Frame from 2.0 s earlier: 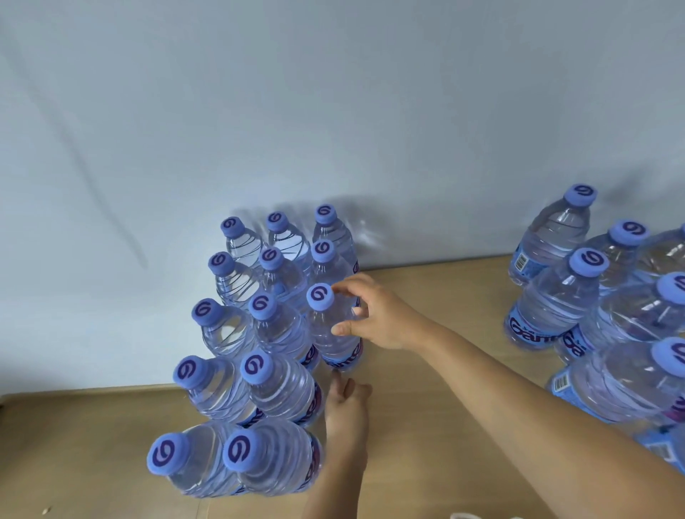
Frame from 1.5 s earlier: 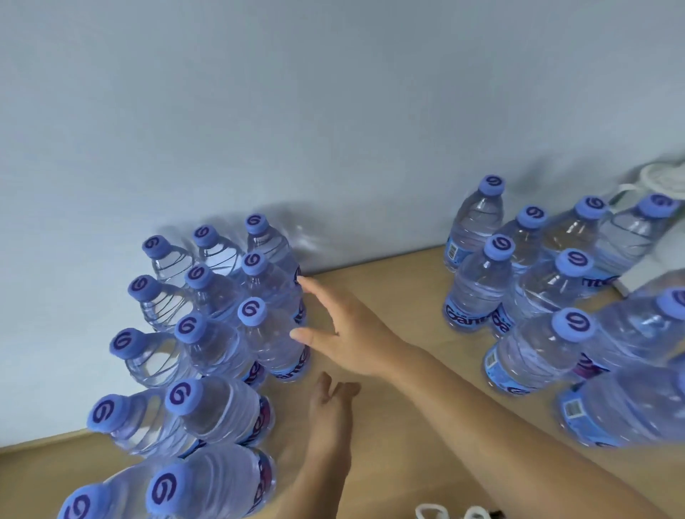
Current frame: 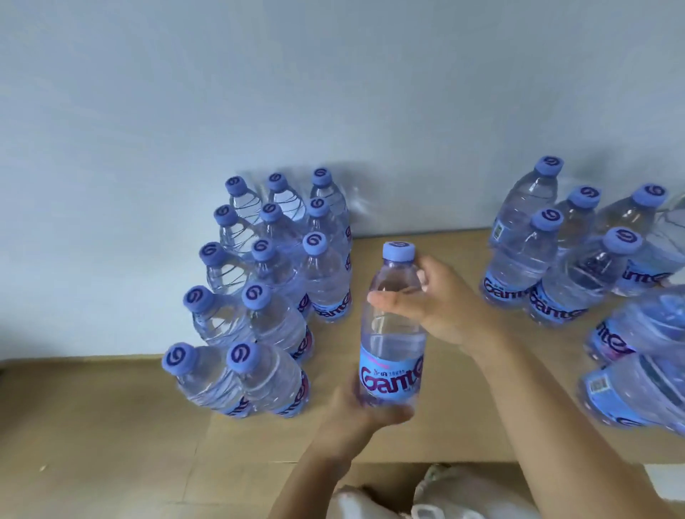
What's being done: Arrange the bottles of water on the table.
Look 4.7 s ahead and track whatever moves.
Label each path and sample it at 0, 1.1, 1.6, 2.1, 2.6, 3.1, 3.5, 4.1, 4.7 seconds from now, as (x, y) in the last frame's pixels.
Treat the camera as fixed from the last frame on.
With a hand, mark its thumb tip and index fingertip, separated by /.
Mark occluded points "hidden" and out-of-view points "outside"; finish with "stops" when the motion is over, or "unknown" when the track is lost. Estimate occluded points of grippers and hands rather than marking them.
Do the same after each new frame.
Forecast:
water bottle with blue cap: (393, 330) (324, 320) stops
water bottle with blue cap: (642, 391) (642, 391) (650, 383) (635, 381) (452, 340) (374, 362) (337, 368) (326, 373) (323, 370)
left hand: (416, 420)/(405, 381) (369, 390)/(356, 376) (548, 423)/(548, 404) (588, 444)/(566, 396) (470, 431)/(460, 398) (381, 451)/(372, 394) (352, 444)/(331, 406) (358, 446)/(354, 433) (599, 444)/(607, 437)
right hand: (369, 298)/(379, 274) (307, 333)/(328, 266) outside (677, 344)/outside (472, 290)/(467, 282) (358, 333)/(361, 311) (313, 385)/(320, 343) (304, 397)/(319, 332) outside

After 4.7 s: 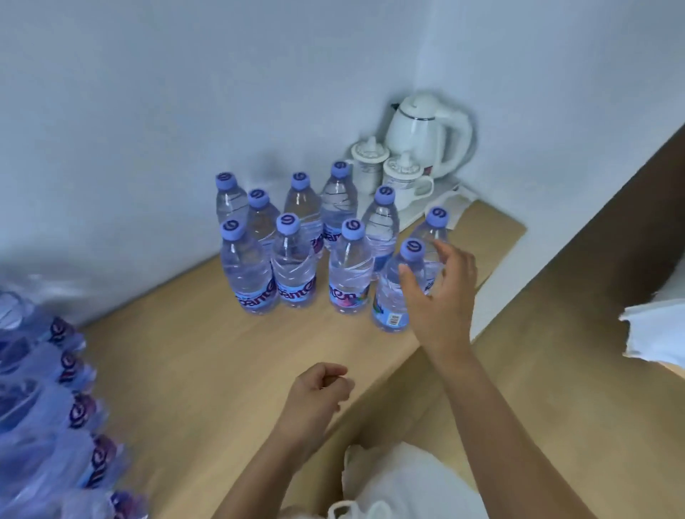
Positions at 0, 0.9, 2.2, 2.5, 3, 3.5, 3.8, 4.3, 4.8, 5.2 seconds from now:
water bottle with blue cap: (399, 287) (294, 320) (100, 303) (60, 295) (48, 282) stops
water bottle with blue cap: (247, 268) (247, 268) (247, 268) (247, 268) (247, 268) (241, 274) (219, 275) (169, 290) (84, 333) (68, 330)
left hand: (348, 381)/(350, 373) (313, 385)/(321, 357) (149, 324)/(124, 335) (138, 333)/(116, 334) (138, 315)/(128, 322) (246, 322)/(216, 312) (256, 329)/(214, 303) (222, 337)/(157, 332) (167, 383)/(120, 376) (165, 365)/(138, 366)
right hand: (401, 266)/(429, 239) (285, 264)/(258, 253) (45, 283)/(62, 270) (29, 296)/(44, 275) (38, 300)/(60, 261) (216, 242)/(217, 223) (167, 213)/(187, 191) (101, 258)/(141, 231) (44, 353)/(37, 308) (44, 348)/(28, 305)

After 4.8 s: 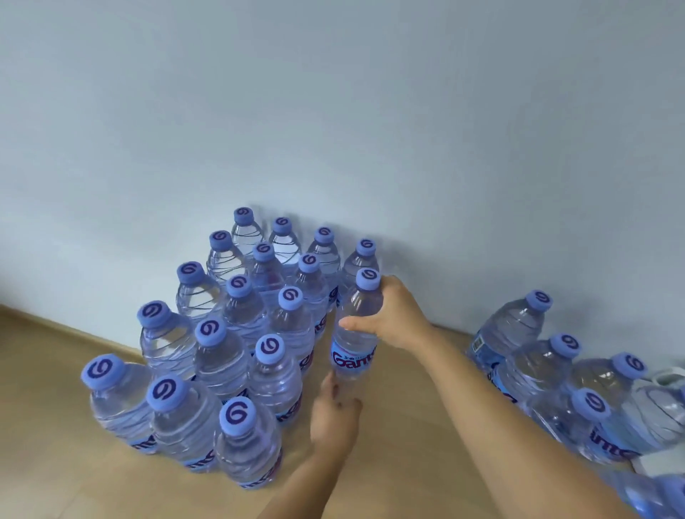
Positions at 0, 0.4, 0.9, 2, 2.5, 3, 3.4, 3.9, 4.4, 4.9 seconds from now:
water bottle with blue cap: (358, 324) (347, 308) (352, 300) stops
water bottle with blue cap: (562, 417) (562, 417) (562, 417) (506, 421) (386, 377) (334, 345) stops
water bottle with blue cap: (507, 331) (507, 331) (507, 331) (507, 331) (507, 331) (507, 331) (507, 331) (497, 333) (492, 324) (441, 365)
left hand: (355, 401)/(336, 361) (360, 380)/(342, 358) (387, 383)/(375, 370) (472, 514)/(463, 453) (383, 456)/(375, 413) (355, 419)/(341, 379) (366, 423)/(331, 381) (443, 411)/(409, 365) (457, 397)/(422, 351) (448, 451)/(423, 395)
right hand: (336, 320)/(355, 288) (330, 309)/(347, 278) (348, 322)/(380, 282) (541, 357)/(529, 357) (376, 357)/(394, 328) (314, 351)/(343, 323) (321, 351)/(356, 308) (510, 287)/(532, 280) (520, 290)/(521, 279) (473, 304)/(476, 282)

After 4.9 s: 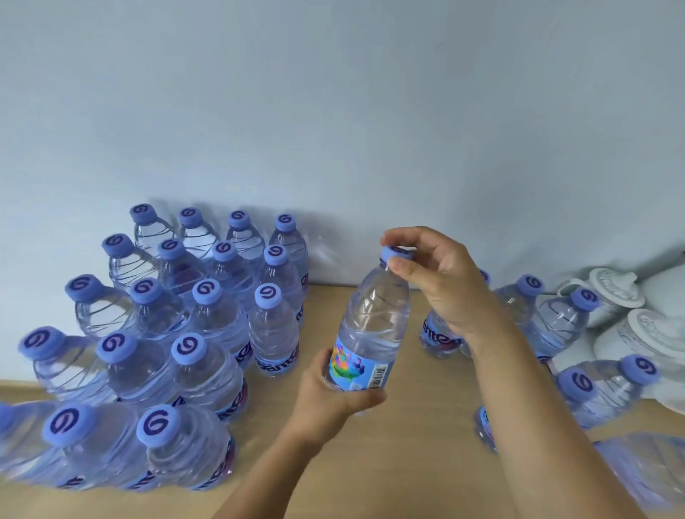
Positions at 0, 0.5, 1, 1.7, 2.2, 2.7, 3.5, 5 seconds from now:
water bottle with blue cap: (370, 324) (344, 353) (294, 370) (273, 382) (264, 378) stops
water bottle with blue cap: (557, 396) (557, 396) (557, 396) (557, 396) (557, 396) (557, 396) (490, 437) (257, 445)
left hand: (385, 401)/(361, 356) (353, 444)/(321, 383) (315, 448)/(277, 404) (292, 457)/(265, 406) (293, 444)/(272, 404) (446, 459)/(448, 440) outside/(437, 420) outside/(268, 486)
right hand: (383, 260)/(382, 238) (344, 315)/(339, 292) (280, 345)/(286, 326) (251, 382)/(266, 347) (250, 392)/(262, 345) (471, 368)/(486, 338) (548, 388)/(529, 394) (216, 465)/(258, 406)

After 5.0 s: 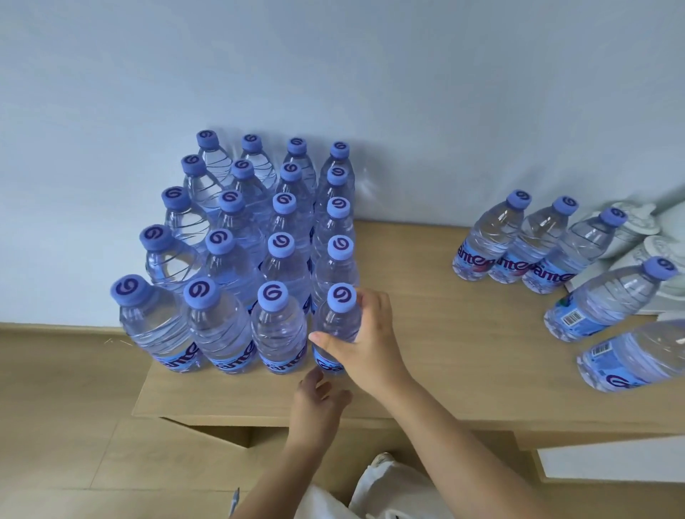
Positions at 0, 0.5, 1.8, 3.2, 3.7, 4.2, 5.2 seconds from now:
water bottle with blue cap: (336, 329) (343, 329) (343, 329) (343, 329) (343, 329) (350, 327) (333, 318)
water bottle with blue cap: (634, 357) (634, 357) (488, 270) (372, 192) (373, 184) stops
left hand: (350, 393)/(335, 371) (453, 400)/(451, 388) (501, 332)/(486, 306) (399, 253)/(372, 242) unknown
right hand: (311, 336)/(339, 294) (457, 308)/(478, 285) (515, 229)/(503, 214) (365, 198)/(374, 171) unknown

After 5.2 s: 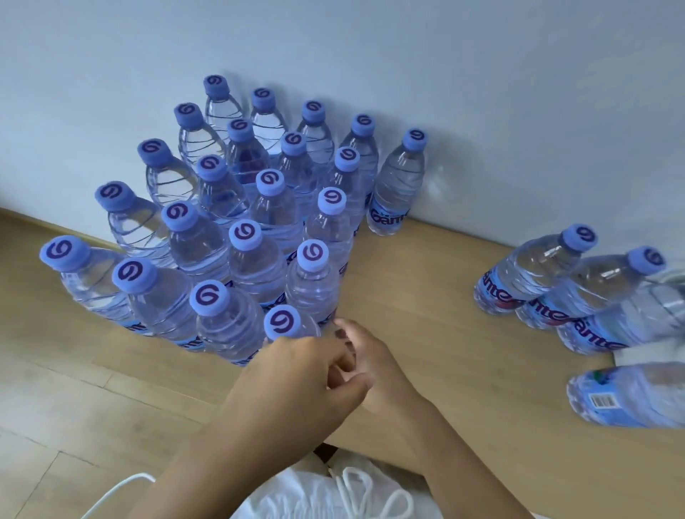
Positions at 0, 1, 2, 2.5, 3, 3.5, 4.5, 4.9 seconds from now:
water bottle with blue cap: (531, 270) (514, 281) (393, 216) (385, 214) (389, 208) stops
water bottle with blue cap: (586, 288) (586, 288) (586, 288) (586, 288) (586, 288) (554, 290) (378, 257) (375, 256)
left hand: (374, 369)/(355, 372) (494, 350)/(483, 286) (384, 289)/(377, 280) (381, 282)/(368, 263) (496, 319)/(484, 302) (519, 361)/(506, 299) (392, 322)/(374, 302) (393, 318)/(370, 293)
right hand: (324, 360)/(323, 323) (562, 233)/(545, 225) (377, 188)/(408, 185) (368, 187)/(401, 185) (626, 242)/(668, 230) (611, 229)/(625, 204) (365, 229)/(391, 217) (354, 234)/(390, 215)

